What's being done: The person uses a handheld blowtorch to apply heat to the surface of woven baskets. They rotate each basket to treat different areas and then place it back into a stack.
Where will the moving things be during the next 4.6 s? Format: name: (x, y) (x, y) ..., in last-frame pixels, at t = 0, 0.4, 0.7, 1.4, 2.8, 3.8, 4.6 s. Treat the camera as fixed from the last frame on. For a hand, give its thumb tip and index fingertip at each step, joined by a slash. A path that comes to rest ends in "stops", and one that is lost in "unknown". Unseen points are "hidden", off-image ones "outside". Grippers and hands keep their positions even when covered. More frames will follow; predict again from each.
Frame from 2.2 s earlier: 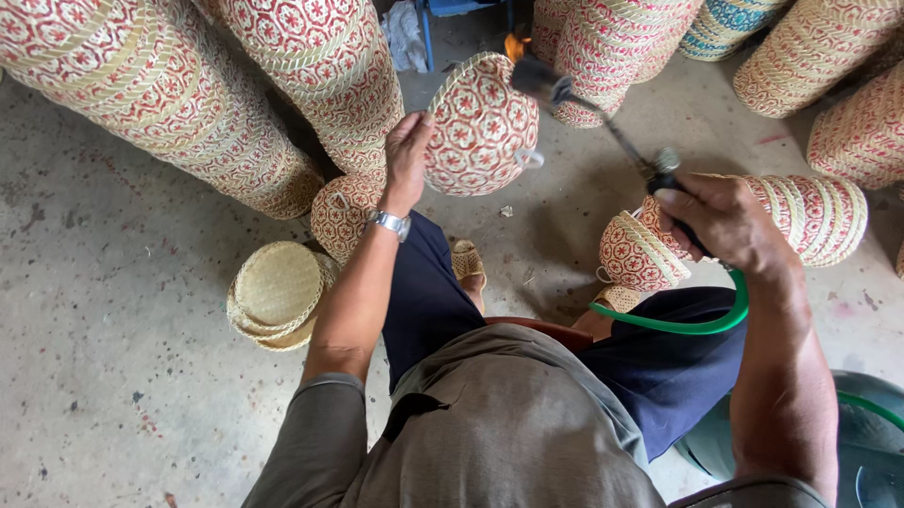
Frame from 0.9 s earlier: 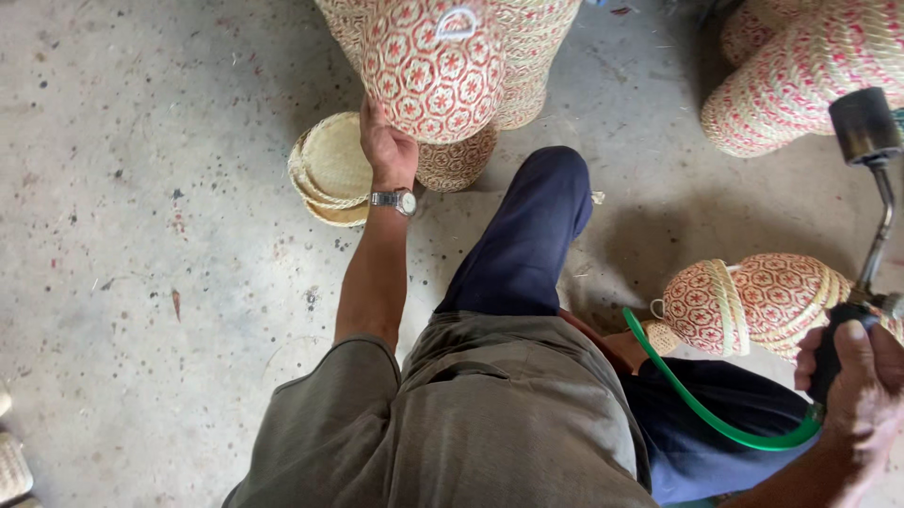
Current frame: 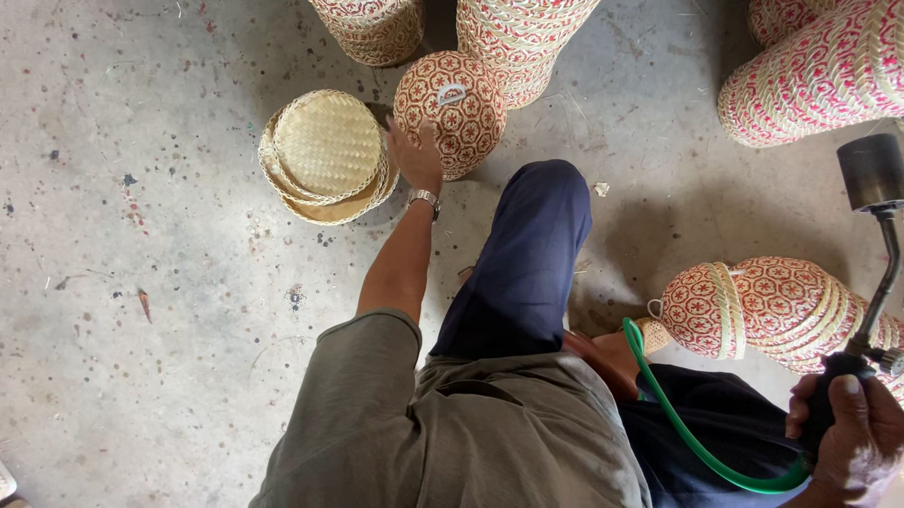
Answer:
gas blowtorch with green hose: (879, 294) (885, 310) outside outside (844, 309) (862, 367) (812, 371)
red-patterned woven basket: (701, 310) (701, 310) (701, 310) (694, 309) (645, 239) (650, 146) (630, 109)
pinkish-red patterned woven basket: hidden hidden hidden hidden (807, 320) (738, 316) (738, 316)
left hand: (428, 120)/(385, 116) (478, 127)/(429, 80) (537, 136)/(519, 83) (747, 327)/(771, 319) (749, 304)/(726, 317) (676, 169)/(665, 178) (598, 69)/(615, 88)
right hand: (846, 380)/(826, 382) (844, 385)/(813, 394) (894, 420)/(854, 408) (903, 406)/(890, 398) (728, 321)/(775, 341) (801, 404)/(784, 402) (811, 449)/(797, 467)

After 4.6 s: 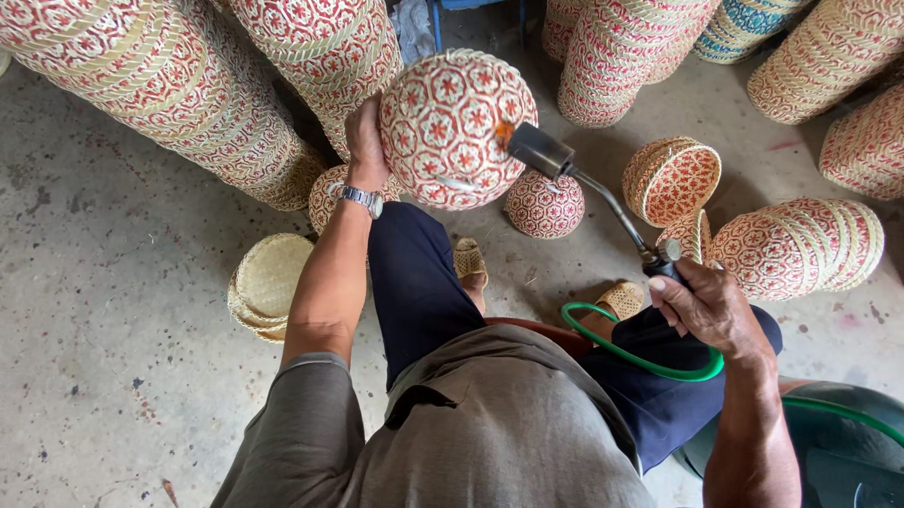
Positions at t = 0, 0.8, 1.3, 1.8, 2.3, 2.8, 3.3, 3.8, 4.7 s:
gas blowtorch with green hose: (621, 219) (623, 213) (641, 208) (649, 167) (612, 202) (636, 185) (644, 178) (665, 161) (655, 198)
red-patterned woven basket: (458, 130) (462, 99) (464, 94) (476, 131) (474, 118) (471, 94) (468, 98) (494, 115) (456, 91)
left hand: (369, 100)/(391, 107) (389, 118)/(410, 102) (373, 83)/(394, 84) (430, 89)/(434, 122) (432, 125)/(439, 110) (404, 108)/(407, 93) (403, 94)/(408, 80) (440, 125)/(445, 111) (376, 111)/(386, 90)
right hand: (656, 276)/(665, 299) (642, 280)/(646, 302) (664, 269)/(665, 297) (666, 229)/(674, 247) (642, 262)/(650, 270) (662, 249)/(665, 271) (681, 234)/(684, 262) (690, 221)/(691, 247) (680, 252)/(686, 276)

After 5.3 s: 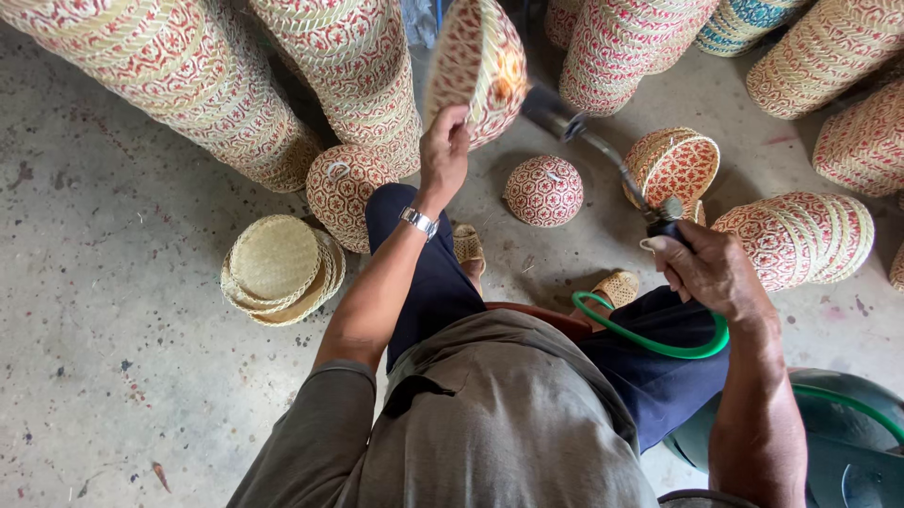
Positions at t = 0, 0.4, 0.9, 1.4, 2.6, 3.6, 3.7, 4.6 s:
gas blowtorch with green hose: (629, 179) (642, 167) (664, 144) (645, 139) (684, 132) (548, 197) (579, 193) (626, 183)
red-patterned woven basket: (477, 71) (456, 55) (487, 74) (507, 104) (561, 212) (505, 102) (486, 97) (488, 93)
left hand: (468, 127)/(470, 113) (457, 149)/(473, 129) (470, 174)/(478, 162) (496, 197)/(505, 183) (495, 196)/(504, 182) (470, 169)/(454, 149) (460, 166)/(441, 147) (451, 155)/(436, 138)
right hand: (653, 240)/(658, 259) (661, 232)/(664, 242) (679, 203)/(683, 216) (644, 196)/(649, 214) (670, 199)/(671, 208) (578, 250)/(594, 249) (593, 255)/(613, 259) (632, 251)/(642, 256)

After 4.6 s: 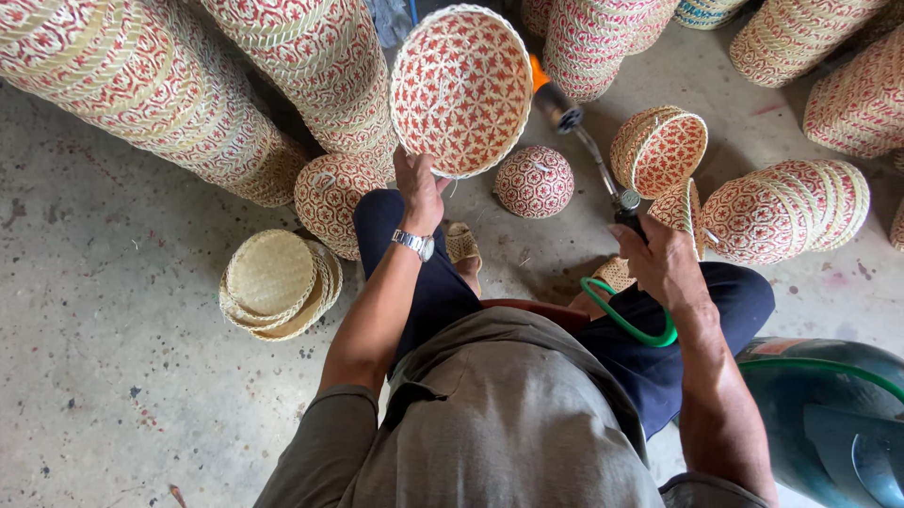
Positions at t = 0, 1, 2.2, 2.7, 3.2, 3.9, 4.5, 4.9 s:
gas blowtorch with green hose: (603, 169) (631, 179) (634, 182) (625, 173) (611, 180) (636, 159) (624, 160) (639, 149)
red-patterned woven basket: (460, 92) (478, 101) (472, 131) (456, 156) (446, 77) (237, 190) (326, 188) (318, 196)
left hand: (429, 157)/(414, 141) (417, 121)/(421, 110) (417, 114)/(420, 95) (400, 104)/(412, 89) (436, 151)/(432, 143) (242, 226)/(194, 223) (334, 239)/(325, 204) (332, 213)/(302, 181)
right hand: (615, 237)/(627, 242) (651, 234)/(653, 262) (647, 235)/(649, 263) (669, 228)/(668, 254) (654, 235)/(650, 257) (647, 216)/(644, 235) (633, 215)/(632, 230) (644, 199)/(636, 221)

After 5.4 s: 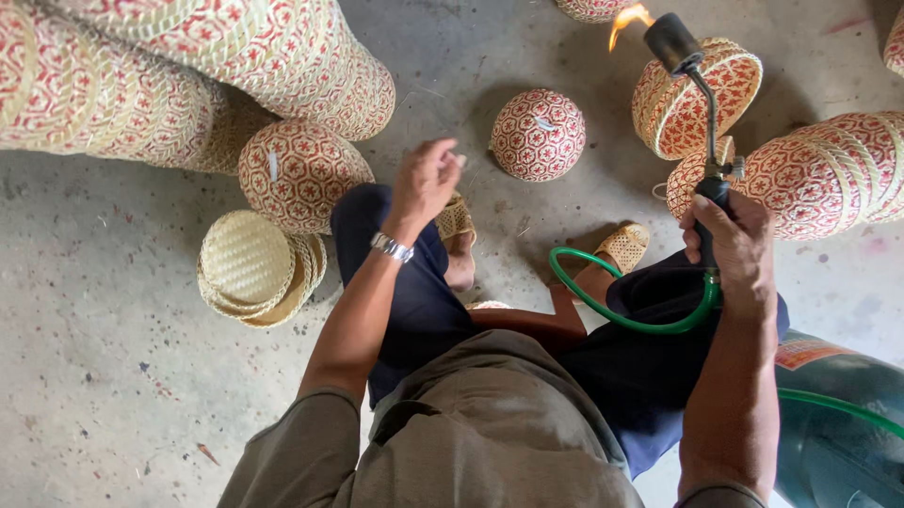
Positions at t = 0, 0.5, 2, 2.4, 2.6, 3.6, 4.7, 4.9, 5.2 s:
gas blowtorch with green hose: (710, 134) (662, 98) (586, 232) (572, 241) (575, 233) (607, 210) (755, 203) (762, 213) (763, 215)
pinkish-red patterned woven basket: (538, 135) (530, 143) (337, 3) (328, 31) (351, 50) (390, 105) (404, 107) (408, 107) (411, 96)
left hand: (458, 160)/(451, 145) (533, 163)/(544, 137) (245, 121)/(273, 76) (204, 136)/(243, 74) (207, 135)/(244, 80) (272, 126)/(292, 72) (322, 152)/(350, 116) (327, 155)/(356, 120) (320, 149)/(353, 118)
right hand: (700, 198)/(693, 204) (650, 161)/(650, 179) (619, 312)/(623, 329) (602, 316)/(614, 337) (603, 302)/(612, 324) (634, 291)/(638, 319) (739, 302)/(721, 312) (748, 307)/(731, 306) (744, 308)/(726, 318)

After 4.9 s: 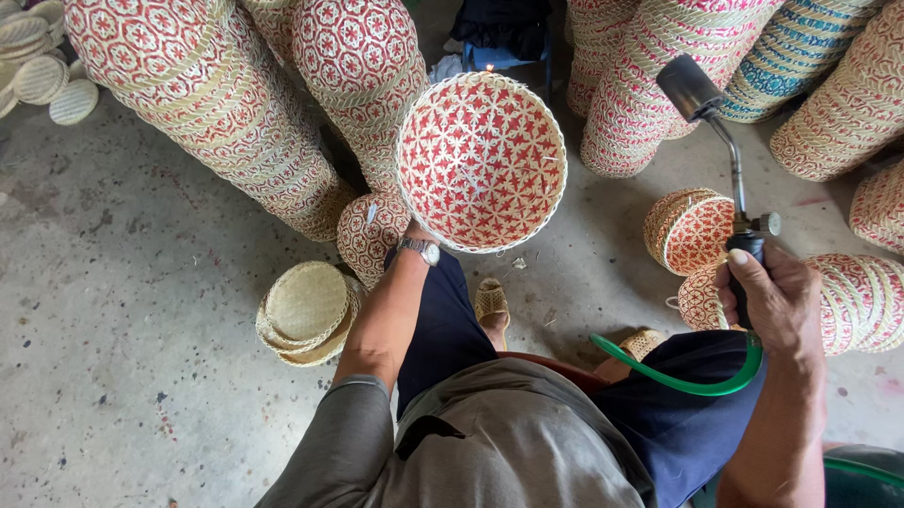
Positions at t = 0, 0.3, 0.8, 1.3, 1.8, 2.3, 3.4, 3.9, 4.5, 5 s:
gas blowtorch with green hose: (737, 183) (738, 187) (619, 207) (615, 244) (605, 256) (616, 242) (622, 219) (661, 198) (681, 168) (632, 212)
pinkish-red patterned woven basket: (480, 162) (483, 155) (490, 158) (457, 141) (442, 134) (470, 157) (523, 193) (518, 179) (578, 230) (544, 208)
left hand: (429, 166)/(451, 152) (424, 163)/(450, 151) (413, 156)/(449, 140) (385, 142)/(416, 126) (390, 140)/(407, 156) (420, 148)/(430, 159) (473, 173)/(489, 172) (456, 176)/(477, 169) (479, 204)/(509, 200) (487, 236)/(499, 227)
right hand: (738, 253)/(727, 260) (736, 256)/(725, 272) (640, 265)/(652, 272) (647, 294)/(659, 313) (641, 305)/(647, 322) (651, 295)/(656, 319) (634, 268)/(647, 279) (654, 255)/(658, 277) (649, 228)/(669, 237) (644, 268)/(648, 286)

